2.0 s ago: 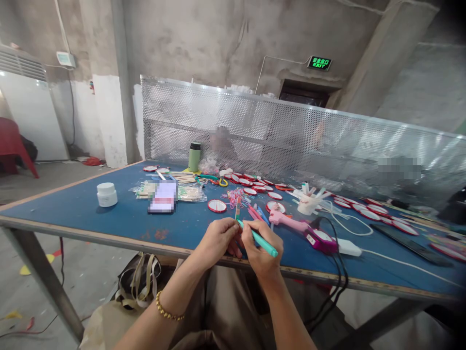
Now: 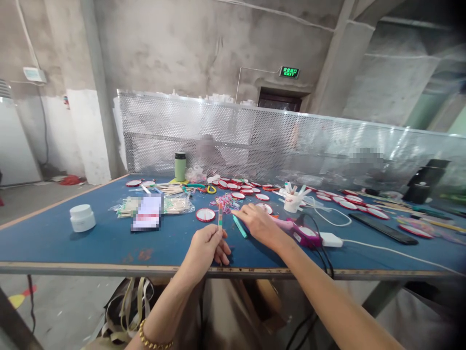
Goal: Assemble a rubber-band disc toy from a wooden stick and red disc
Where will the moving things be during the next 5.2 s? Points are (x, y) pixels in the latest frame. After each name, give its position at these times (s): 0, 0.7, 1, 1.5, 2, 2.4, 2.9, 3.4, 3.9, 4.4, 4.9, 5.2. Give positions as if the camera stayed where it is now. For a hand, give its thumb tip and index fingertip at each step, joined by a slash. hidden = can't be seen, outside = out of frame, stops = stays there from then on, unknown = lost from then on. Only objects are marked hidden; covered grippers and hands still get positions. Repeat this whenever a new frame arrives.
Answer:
pink marker pen: hidden hidden (244, 213) (268, 202) (248, 221) (244, 226) stops
right hand: (245, 216)/(234, 212) (243, 216)/(243, 218) (249, 216)/(243, 206) (260, 206)/(261, 197) (240, 216)/(237, 213) (236, 221)/(233, 219) stops

